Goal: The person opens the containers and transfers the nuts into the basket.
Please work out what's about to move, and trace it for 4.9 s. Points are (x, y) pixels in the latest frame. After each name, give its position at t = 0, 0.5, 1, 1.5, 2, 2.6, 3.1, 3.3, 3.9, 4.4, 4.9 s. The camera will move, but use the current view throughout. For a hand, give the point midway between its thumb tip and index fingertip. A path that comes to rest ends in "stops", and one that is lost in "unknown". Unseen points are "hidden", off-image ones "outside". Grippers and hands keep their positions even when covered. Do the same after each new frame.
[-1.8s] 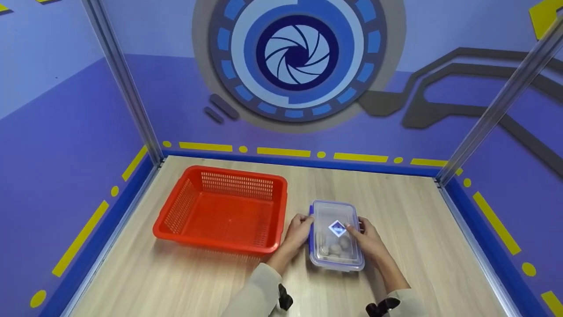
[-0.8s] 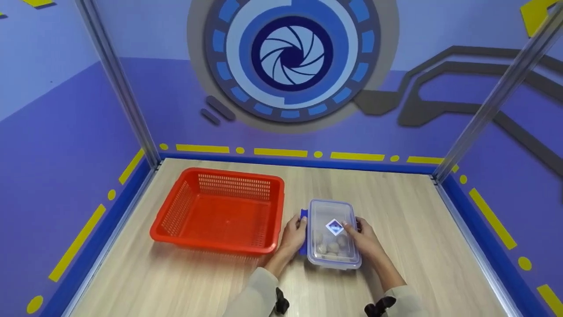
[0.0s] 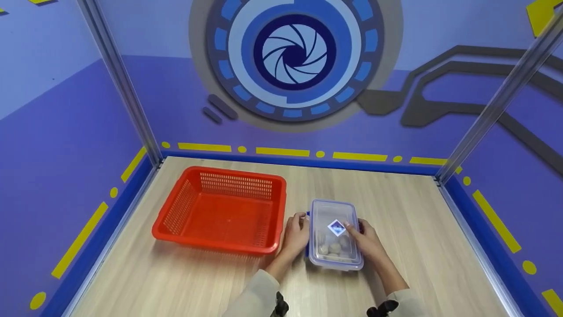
clear plastic lid with blue rim: (336, 232) (336, 231) (336, 231) (336, 231) (335, 229) (335, 227) (335, 227) (335, 226) (338, 223) (347, 213) (360, 197)
left hand: (309, 220) (316, 221) (318, 226) (318, 228) (316, 224) (315, 223) (315, 223) (315, 223) (318, 218) (327, 208) (337, 193)
right hand: (353, 224) (355, 224) (360, 230) (358, 238) (357, 235) (356, 232) (357, 233) (358, 234) (361, 230) (370, 218) (386, 203)

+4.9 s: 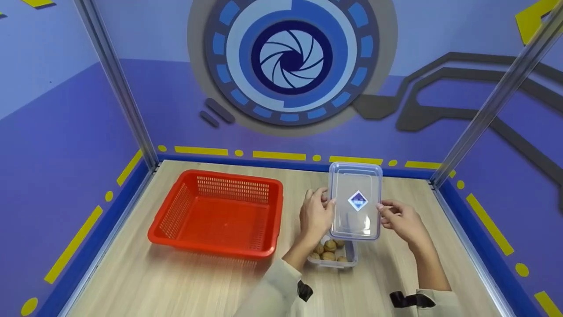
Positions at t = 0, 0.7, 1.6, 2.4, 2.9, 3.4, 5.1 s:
clear plastic lid with blue rim: (356, 201) (380, 197) (392, 221) (400, 238) (402, 248) stops
left hand: (333, 196) (353, 193) (370, 218) (378, 235) (379, 245) (379, 247) (392, 248)
right hand: (382, 206) (406, 203) (417, 222) (420, 241) (424, 251) (424, 252) (428, 239)

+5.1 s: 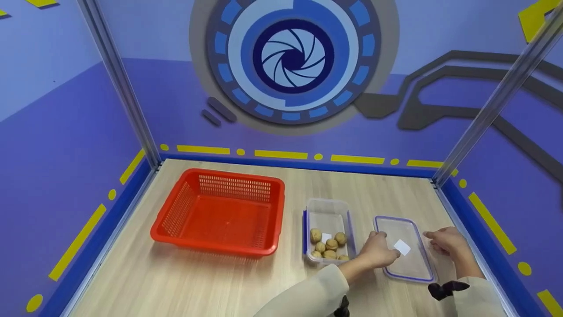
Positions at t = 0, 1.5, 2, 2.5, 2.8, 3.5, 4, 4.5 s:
left hand: (393, 247) (329, 224) (323, 231) stops
right hand: (429, 238) (358, 228) (354, 230) stops

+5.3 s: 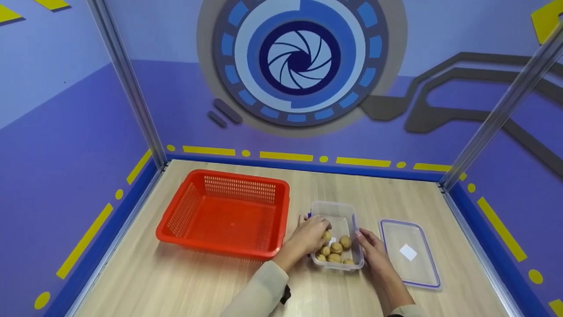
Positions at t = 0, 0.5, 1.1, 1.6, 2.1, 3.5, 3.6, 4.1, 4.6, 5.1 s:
walnut: (325, 236) (335, 225) (295, 205) (269, 198) (267, 204) (267, 214) (267, 218) stops
left hand: (332, 235) (341, 228) (303, 208) (276, 201) (273, 205) (273, 215) (274, 214) (280, 199) (306, 195) (342, 210)

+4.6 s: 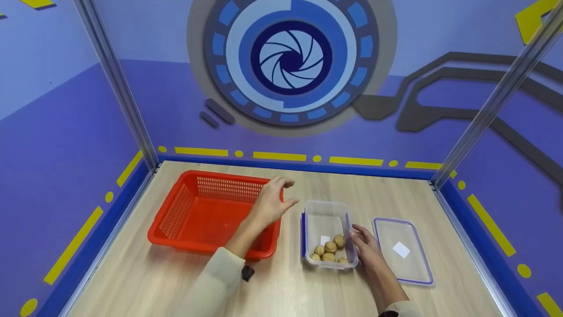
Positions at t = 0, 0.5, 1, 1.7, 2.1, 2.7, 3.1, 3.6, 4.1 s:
left hand: (300, 194) (335, 208) (346, 226) (346, 238) (347, 240) (346, 241) stops

